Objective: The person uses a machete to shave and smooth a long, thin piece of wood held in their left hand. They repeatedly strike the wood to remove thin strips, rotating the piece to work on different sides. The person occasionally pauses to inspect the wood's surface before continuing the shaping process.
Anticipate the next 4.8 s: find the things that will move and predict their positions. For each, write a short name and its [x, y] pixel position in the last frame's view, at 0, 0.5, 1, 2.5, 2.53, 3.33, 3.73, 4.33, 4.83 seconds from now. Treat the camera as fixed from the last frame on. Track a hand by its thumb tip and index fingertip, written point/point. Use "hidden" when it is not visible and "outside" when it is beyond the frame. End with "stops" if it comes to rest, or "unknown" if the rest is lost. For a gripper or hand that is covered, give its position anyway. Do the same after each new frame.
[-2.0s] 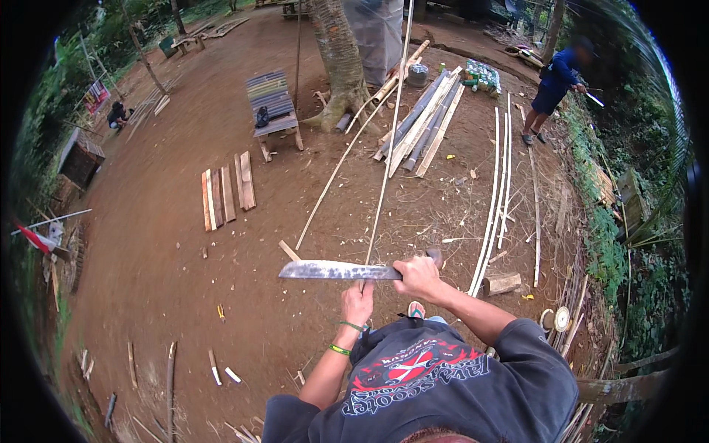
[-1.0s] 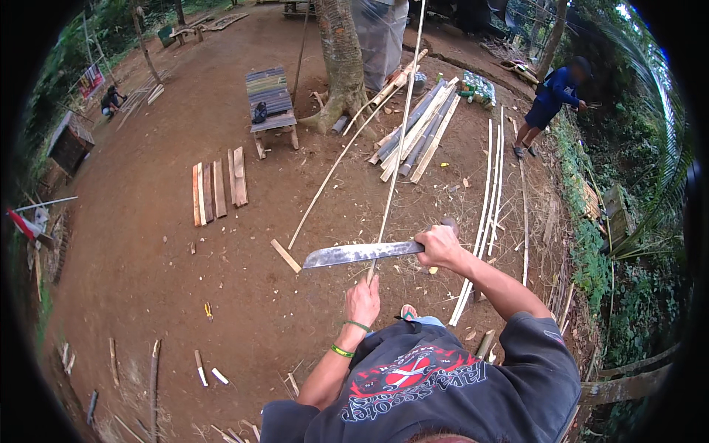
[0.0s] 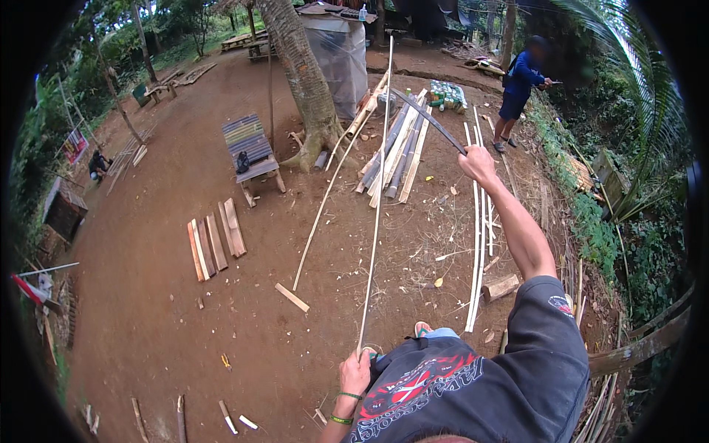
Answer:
machete: [438, 126] [360, 309] [373, 288] [401, 198] [394, 228] [401, 222] [406, 234] [417, 230] [417, 208]
long flat bamboo strip: [379, 199] [379, 183] [380, 176] [383, 179] [383, 186] [360, 178] [263, 139] [298, 285] [359, 177]
left hand: [368, 349]/[368, 355] [366, 319]/[367, 329] [370, 331]/[371, 343] [372, 346]/[364, 357] [372, 344]/[365, 355] [350, 336]/[343, 348] [321, 315]/[302, 331] unknown
right hand: [459, 158]/[461, 163] [403, 300]/[405, 293] [421, 263]/[424, 260] [444, 216]/[448, 219] [438, 233]/[443, 234] [416, 254]/[423, 265] [411, 269]/[414, 280] [426, 263]/[429, 273] [417, 251]/[413, 260]

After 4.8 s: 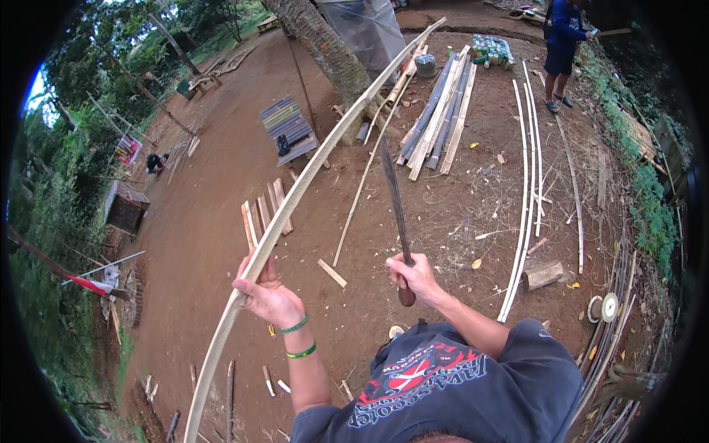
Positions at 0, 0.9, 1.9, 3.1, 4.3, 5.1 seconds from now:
machete: [397, 210] [415, 203] [500, 310] [348, 348] [394, 323] [402, 313]
long flat bamboo strip: [290, 202] [249, 266] [256, 393] [268, 439] [292, 396] [267, 424]
left hand: [232, 285]/[246, 258] [165, 411]/[154, 355] [244, 385]/[265, 384] [258, 434]/[287, 425] [245, 433]/[278, 427] [251, 418]/[282, 415]
right hand: [390, 260]/[390, 267] [395, 199]/[398, 208] [500, 331]/[498, 334] [382, 384]/[395, 384] [409, 350]/[416, 350] [422, 338]/[435, 339]

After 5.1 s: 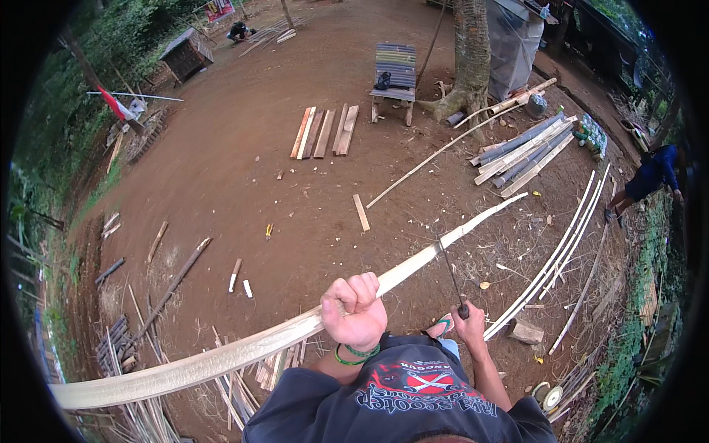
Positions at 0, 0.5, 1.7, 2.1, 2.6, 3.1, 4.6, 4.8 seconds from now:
machete: [452, 275] [459, 277] [484, 254] [489, 252] [486, 247] [461, 234] [308, 371] [379, 350]
long flat bamboo strip: [327, 315] [338, 325] [451, 272] [443, 269] [412, 265] [321, 292] [318, 434] [314, 438]
left hand: [314, 297]/[349, 310] [341, 311]/[365, 319] [397, 289]/[404, 297] [383, 280]/[393, 293] [348, 253]/[370, 274] [351, 269]/[364, 274] outside outside
right hand: [456, 307]/[464, 314] [465, 316]/[471, 323] [477, 294]/[480, 302] [484, 292]/[486, 299] [477, 285]/[478, 289] [441, 265]/[434, 274] [351, 413]/[358, 413] [384, 398]/[389, 398]

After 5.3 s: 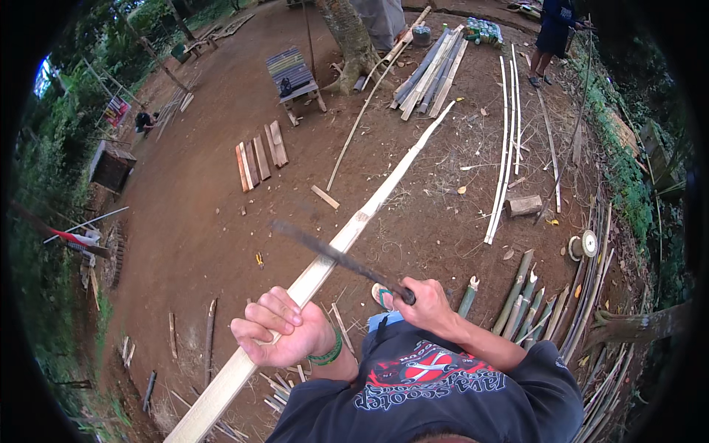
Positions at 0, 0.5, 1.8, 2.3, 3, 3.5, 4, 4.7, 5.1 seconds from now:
machete: [346, 261] [377, 228] [366, 199] [393, 196] [367, 199] [395, 187] [437, 193] [376, 194] [405, 182]
long flat bamboo strip: [321, 267] [303, 250] [300, 215] [308, 215] [302, 214] [299, 217] [291, 207] [259, 211] [254, 208]
left hand: [235, 338]/[270, 338] [214, 324]/[248, 324] [185, 339]/[214, 283] [179, 333]/[212, 289] [173, 325]/[215, 300] [175, 315]/[214, 291] [165, 303]/[201, 279] [166, 297]/[196, 273] [162, 298]/[195, 272]
right hand: [400, 295]/[409, 292] [416, 253]/[422, 253] [396, 244]/[405, 248] [404, 232]/[410, 235] [393, 242]/[400, 244] [416, 233]/[422, 237] [439, 210]/[444, 215] [395, 233]/[402, 234] [419, 229]/[425, 232]

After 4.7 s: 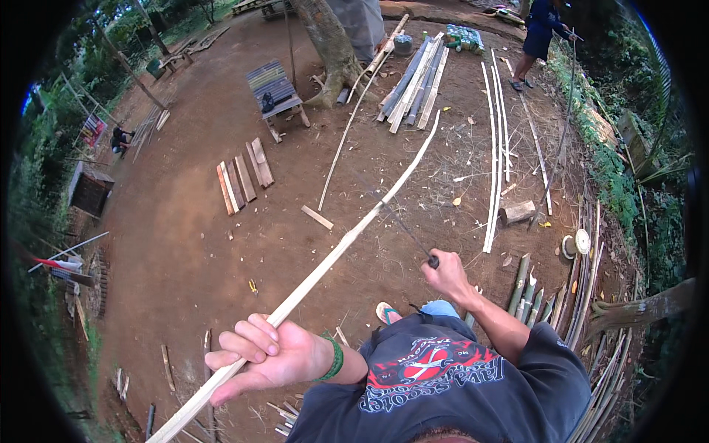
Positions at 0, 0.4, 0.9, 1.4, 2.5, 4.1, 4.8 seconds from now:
machete: [403, 226] [427, 209] [406, 212] [381, 235] [353, 291] [395, 154] [319, 208]
long flat bamboo strip: [314, 277] [314, 278] [324, 272] [338, 270] [370, 268] [368, 196] [334, 216]
left hand: [215, 400]/[243, 362] [215, 408]/[247, 365] [236, 421]/[261, 370] outside/[293, 388] outside/[300, 392] [181, 436]/[199, 398] [252, 261]/[292, 258]
right hand: [427, 266]/[433, 266] [445, 257]/[449, 259] [430, 254]/[436, 255] [427, 268]/[436, 269] [427, 302]/[439, 300] [379, 174]/[388, 182] [361, 255]/[377, 261]

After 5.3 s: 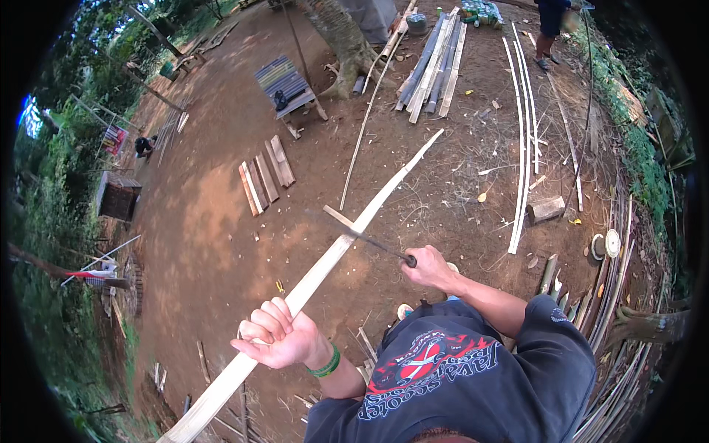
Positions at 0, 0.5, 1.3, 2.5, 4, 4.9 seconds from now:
machete: [366, 239] [378, 241] [459, 201] [414, 196] [414, 243] [445, 203]
long flat bamboo strip: [316, 275] [345, 249] [360, 232] [375, 216] [392, 191] [402, 200]
left hand: [229, 342]/[268, 340] [233, 355]/[276, 353] [239, 355]/[286, 350] [278, 387]/[302, 321] [261, 363]/[281, 316] [282, 376]/[317, 327]
right hand: [406, 263]/[414, 263] [428, 248]/[432, 247] [472, 215]/[478, 215] [446, 230]/[449, 232] [453, 245]/[455, 242] [453, 219]/[454, 218]

